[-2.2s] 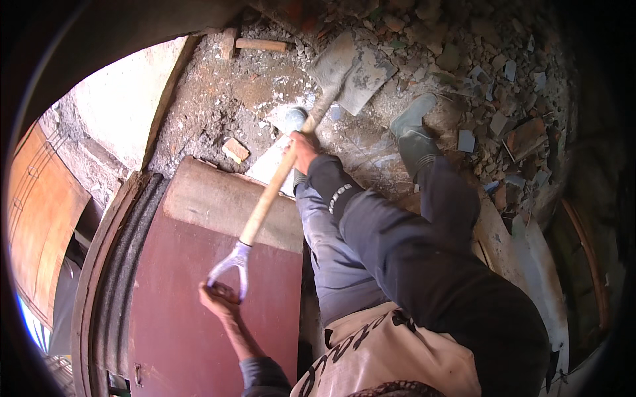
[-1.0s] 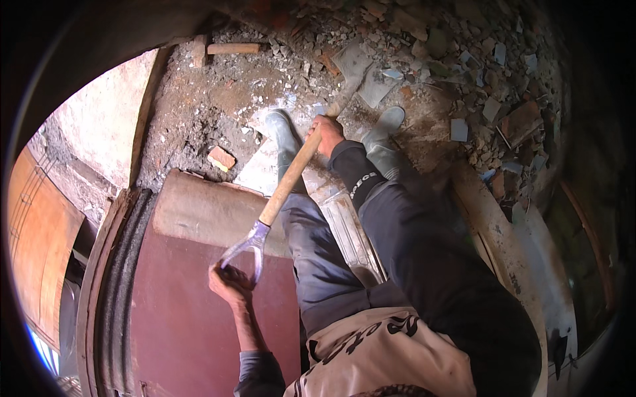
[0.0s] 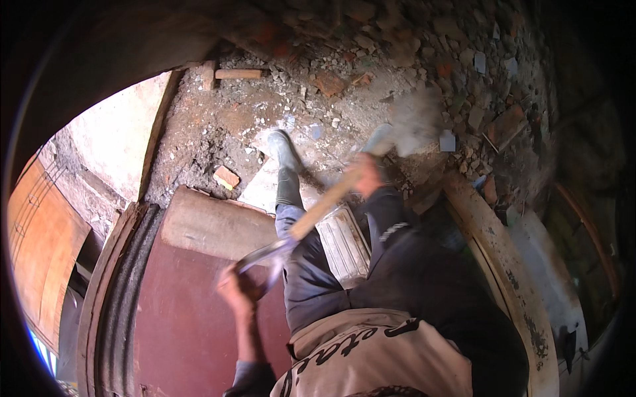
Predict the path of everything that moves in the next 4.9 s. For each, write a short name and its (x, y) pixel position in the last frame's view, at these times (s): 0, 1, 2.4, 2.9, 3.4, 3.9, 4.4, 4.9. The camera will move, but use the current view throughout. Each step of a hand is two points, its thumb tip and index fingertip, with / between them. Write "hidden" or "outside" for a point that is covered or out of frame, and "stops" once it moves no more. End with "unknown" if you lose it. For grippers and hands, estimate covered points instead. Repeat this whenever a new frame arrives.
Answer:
shovel with wooden shaft and purple handle: (340, 189) (460, 204) (240, 196) (278, 214) (311, 206) (314, 187) (325, 198) (311, 167)
left hand: (234, 265)/(241, 266) (399, 231)/(399, 228) (164, 304)/(174, 312) (232, 324)/(243, 329) (245, 324)/(256, 328) (263, 317)/(275, 322) (272, 319)/(285, 321) (236, 287)/(247, 290)
right hand: (360, 160)/(357, 162) (490, 182)/(488, 172) (238, 186)/(239, 190) (273, 202)/(276, 205) (309, 185)/(313, 188) (310, 166)/(314, 168) (321, 172)/(325, 173) (320, 129)/(323, 132)

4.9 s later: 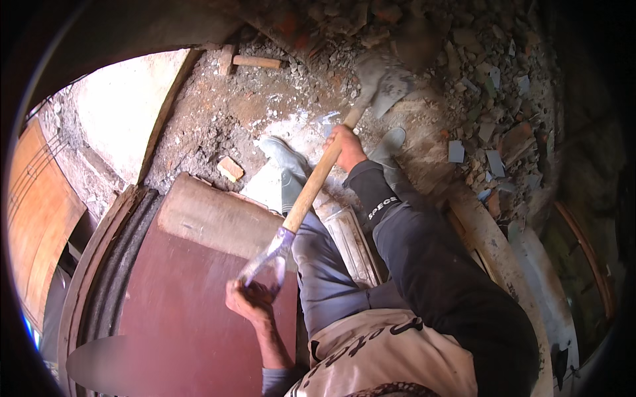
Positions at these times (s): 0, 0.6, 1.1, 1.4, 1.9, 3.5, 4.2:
shovel with wooden shaft and purple handle: (328, 161) (339, 190) (337, 154) (360, 176) (349, 192) (352, 189) (367, 125)
left hand: (237, 281)/(249, 285) (243, 300)/(254, 306) (258, 273)/(272, 279) (273, 277)/(280, 279) (256, 300)/(267, 306) (248, 265)/(258, 267) (265, 215)/(273, 220)
right hand: (338, 125)/(340, 129) (343, 163)/(346, 168) (337, 125)/(340, 127) (392, 126)/(390, 130) (350, 166)/(353, 168) (370, 163)/(370, 160) (368, 85)/(369, 88)

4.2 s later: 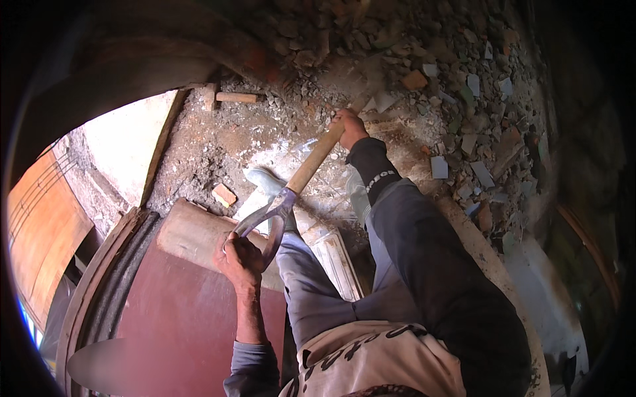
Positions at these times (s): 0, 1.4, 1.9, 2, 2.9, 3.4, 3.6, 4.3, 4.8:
shovel with wooden shaft and purple handle: (321, 152) (399, 264) outside hidden hidden hidden hidden hidden hidden
left hand: (230, 234)/(237, 238) (365, 383)/(349, 359) outside unknown
right hand: (337, 110)/(338, 113) (373, 221)/(361, 208) outside unknown

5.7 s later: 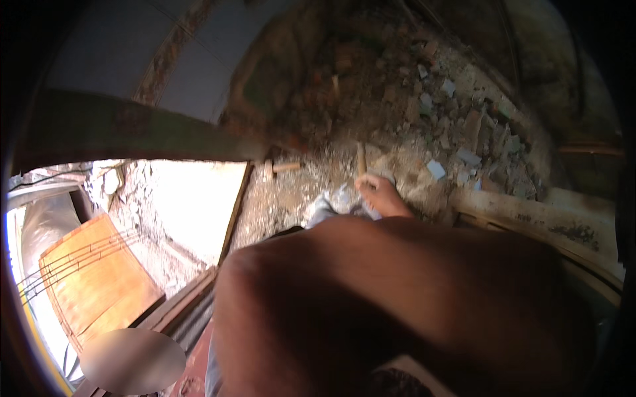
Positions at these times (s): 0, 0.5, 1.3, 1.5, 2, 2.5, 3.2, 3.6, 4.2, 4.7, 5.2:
shovel with wooden shaft and purple handle: (363, 171) (365, 167) (367, 178) (367, 178) (367, 178) (359, 178) (390, 164) (373, 137) (363, 138) (394, 164) (398, 167)
left hand: (443, 377)/(447, 387) (378, 378)/(382, 393) outside outside (346, 185)/(348, 168) (373, 196)/(381, 206) (376, 152)/(378, 155) (356, 128)/(357, 130) (351, 140)/(347, 139) (384, 168)/(380, 168) (384, 159)/(382, 162)
right hand: (359, 184)/(358, 185) (359, 185)/(359, 185) (536, 334)/(547, 321) (519, 394)/(540, 391) (373, 186)/(378, 175) (354, 234)/(365, 226) (445, 246)/(452, 234) (441, 166)/(442, 164) (435, 170)/(433, 170) (466, 199)/(465, 202) (465, 211)/(460, 209)

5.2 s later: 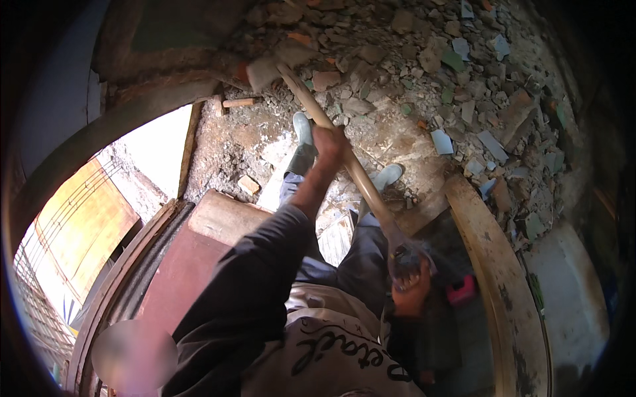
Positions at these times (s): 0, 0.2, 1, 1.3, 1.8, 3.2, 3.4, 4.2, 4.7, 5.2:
shovel with wooden shaft and purple handle: (343, 154) (317, 125) (348, 156) (318, 129) (342, 170) (330, 156) (302, 128) (328, 153) (339, 147) (320, 138)
left hand: (335, 125)/(331, 131) (306, 95)/(300, 98) (362, 163)/(348, 160) (314, 106)/(304, 106) (342, 153)/(339, 158) (329, 130)/(325, 134) (306, 102)/(306, 104) (333, 138)/(330, 140) (344, 133)/(337, 131) (316, 110)/(312, 111)
right hand: (422, 263)/(415, 255) (391, 215)/(382, 211) (401, 287)/(396, 281) (377, 219)/(372, 226) (413, 273)/(407, 279) (401, 258)/(397, 265) (365, 230)/(361, 235) (386, 270)/(381, 269) (385, 261)/(384, 259) (392, 243)/(388, 245)

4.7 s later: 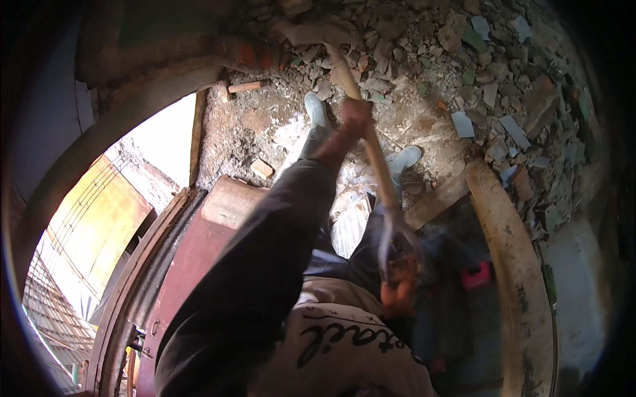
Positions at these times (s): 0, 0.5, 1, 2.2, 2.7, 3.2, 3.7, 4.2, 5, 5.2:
shovel with wooden shaft and purple handle: (368, 134) (347, 124) (340, 144) (295, 208) (299, 220) (359, 239) (401, 207) (370, 139) (332, 158) (406, 155)
left hand: (371, 117)/(364, 115) (342, 92)/(337, 93) (361, 116)/(361, 123) (321, 153)/(322, 153) (314, 169)/(321, 164) (367, 225)/(367, 226) (402, 214)/(404, 213) (367, 118)/(367, 121) (343, 157)/(339, 158) (409, 185)/(404, 180)
right hand: (410, 258)/(409, 256) (419, 240)/(414, 242) (420, 272)/(418, 280) (296, 354)/(317, 326) (333, 337)/(346, 331) (358, 333)/(374, 332) (411, 309)/(427, 310) (397, 211)/(390, 211) (321, 243)/(324, 242) (318, 234)/(320, 230)

